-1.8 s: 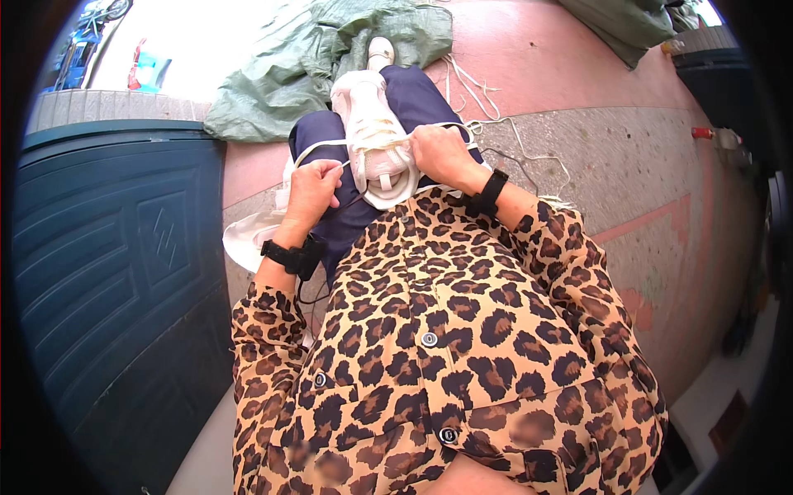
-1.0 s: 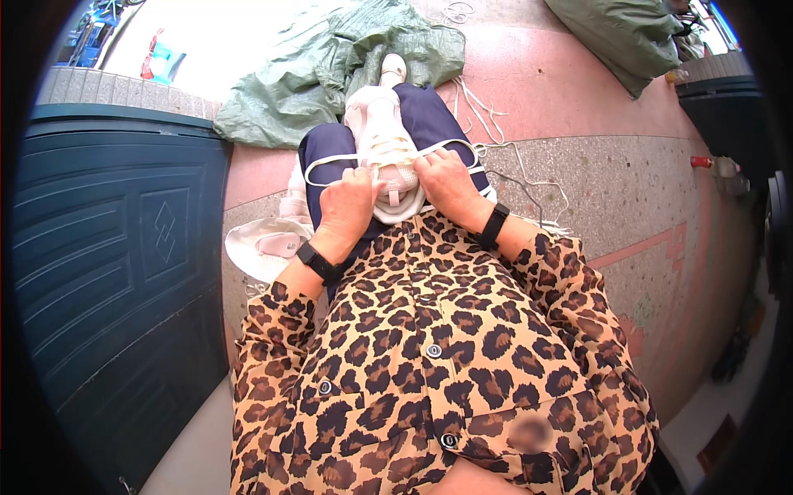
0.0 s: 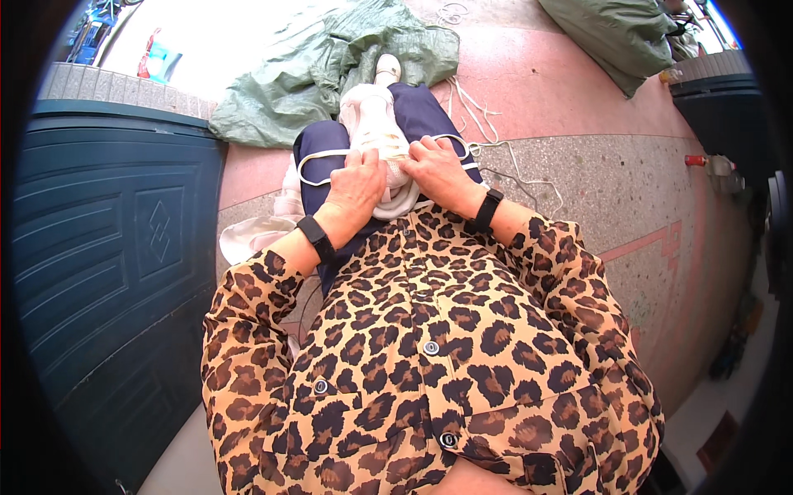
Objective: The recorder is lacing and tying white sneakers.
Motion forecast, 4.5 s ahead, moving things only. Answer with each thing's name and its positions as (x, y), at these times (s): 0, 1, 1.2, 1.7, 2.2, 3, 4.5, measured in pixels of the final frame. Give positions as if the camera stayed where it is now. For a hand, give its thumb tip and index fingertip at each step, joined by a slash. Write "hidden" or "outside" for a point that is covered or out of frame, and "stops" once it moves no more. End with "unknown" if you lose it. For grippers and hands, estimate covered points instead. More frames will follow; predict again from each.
white sneaker upper: (254, 238) (254, 238) (264, 246) (118, 272) (304, 131) (409, 143) (410, 160)
white sneaker upper: hidden hidden hidden (228, 255) (228, 255) (286, 147) (288, 215)
left hand: (370, 181)/(369, 175) (238, 207)/(220, 199) (235, 242)/(227, 247) (191, 200)/(188, 204) (266, 152)/(276, 154) (377, 219)/(384, 185) (427, 251)/(430, 248)
right hand: (416, 172)/(409, 168) (439, 181)/(439, 175) (444, 184)/(441, 180) (530, 79)/(523, 83) (313, 159)/(330, 153) (453, 139)/(444, 140) (440, 211)/(452, 197)

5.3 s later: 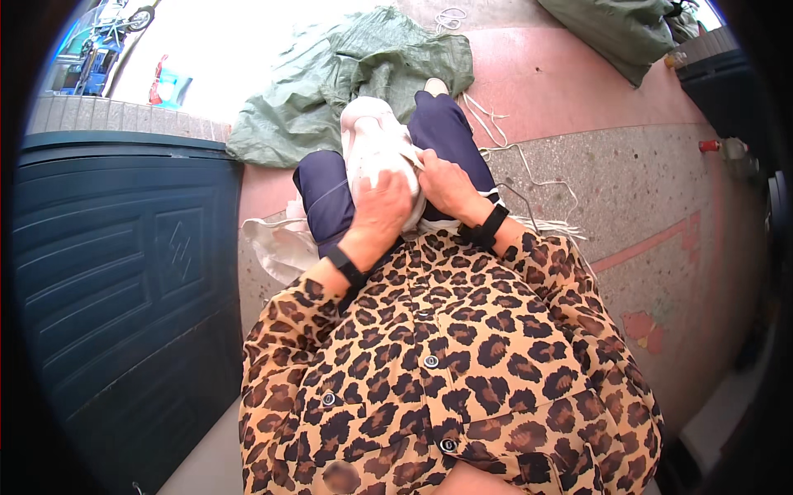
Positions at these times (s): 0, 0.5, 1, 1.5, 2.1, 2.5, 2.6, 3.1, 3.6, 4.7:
white shoelace: hidden (410, 160) (428, 79) (402, 124) (447, 169) (430, 177) (439, 182) (439, 194) (442, 199) (373, 150)
left hand: (402, 198)/(401, 180) (349, 175)/(351, 160) (344, 137)/(336, 142) (351, 117)/(346, 121) (387, 193)/(386, 200) (352, 167)/(351, 161) (346, 171)/(343, 169) (341, 142)/(343, 141) (367, 158)/(357, 151) (368, 158)/(357, 155)
right hand: (424, 171)/(426, 164) (412, 161)/(418, 169) (429, 67)/(419, 79) (399, 141)/(391, 149) (391, 185)/(387, 193) (401, 113)/(393, 120) (399, 125)/(397, 132) (388, 143)/(392, 145) (384, 145)/(393, 152) (380, 150)/(375, 144)

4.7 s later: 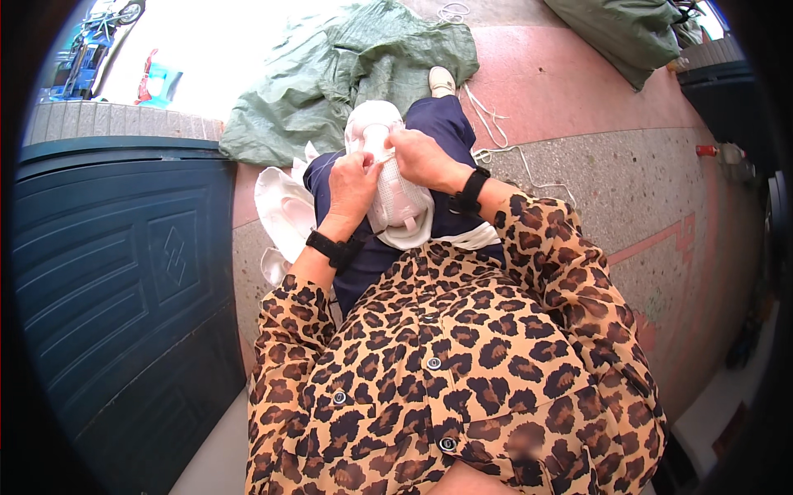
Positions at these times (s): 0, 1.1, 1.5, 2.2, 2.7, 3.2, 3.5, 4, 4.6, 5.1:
white shoelace: (385, 156) (416, 149) (385, 157) (383, 160) (381, 161) (385, 163) (385, 167) (384, 168) (397, 146) (383, 162)
left hand: (380, 164)/(367, 160) (123, 318)/(124, 321) (134, 251)/(131, 242) (363, 174)/(360, 173) (359, 173)/(357, 173) (378, 187)/(366, 179) (365, 190)/(363, 182) (365, 185)/(372, 172) stops
right hand: (392, 156)/(387, 150) (684, 148)/(681, 144) (718, 112)/(711, 95) (412, 151)/(412, 152) (406, 154)/(404, 150) (412, 165)/(415, 159) (413, 162)/(412, 158) (414, 167)/(408, 163) (381, 207)/(377, 200) (391, 178)/(391, 176)

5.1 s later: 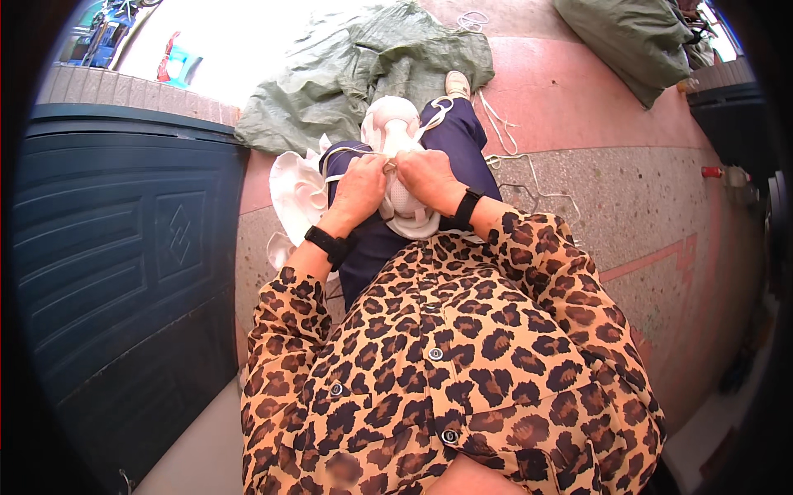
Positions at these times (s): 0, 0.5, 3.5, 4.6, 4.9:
left hand: (382, 172)/(384, 162) (406, 176)/(408, 166) (127, 167)/(126, 185) (372, 173)/(371, 174) (377, 166)/(372, 168)
right hand: (406, 169)/(406, 167) (418, 174)/(425, 174) (726, 60)/(726, 64) (425, 159)/(424, 158) (425, 156)/(427, 153)

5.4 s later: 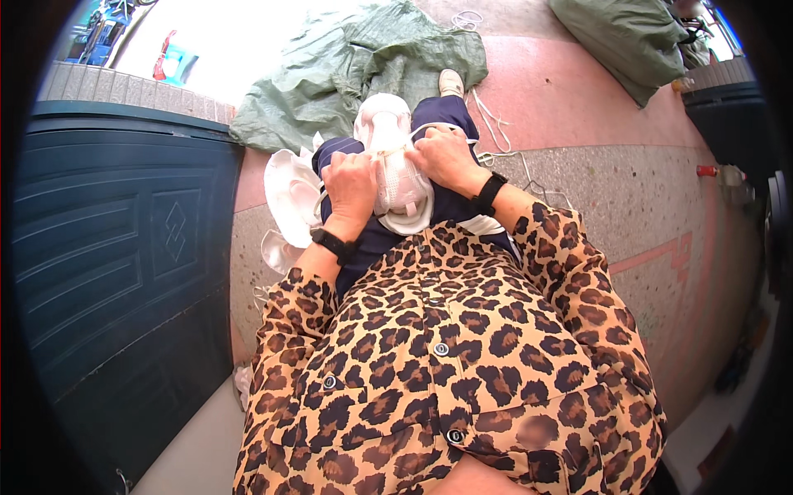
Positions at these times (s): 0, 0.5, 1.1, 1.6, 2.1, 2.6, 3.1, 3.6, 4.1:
white shoelace: (392, 151) (395, 154) (395, 137) (428, 145) (400, 148) (421, 141) (405, 149) (399, 155) (396, 158)
left hand: (379, 163)/(370, 164) (379, 178)/(376, 170) (396, 130)/(391, 124) (398, 127)/(397, 115) (366, 157)/(365, 130) (372, 159)/(362, 133) (378, 149)/(379, 139) (241, 112)/(250, 112) (300, 158)/(304, 164)

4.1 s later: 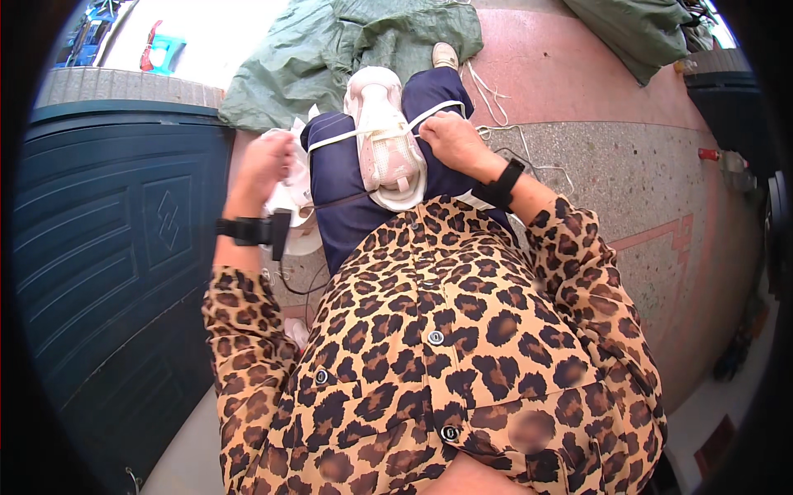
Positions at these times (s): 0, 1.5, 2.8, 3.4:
white sneaker upper: (385, 139) (386, 138) (390, 155) (386, 139)
left hand: (285, 135)/(290, 141) (363, 164)/(359, 158) (369, 153)/(369, 152) (394, 148)/(392, 147)
right hand: (422, 131)/(426, 132) (420, 138)/(419, 134) (378, 120)/(381, 116) (402, 137)/(399, 125)

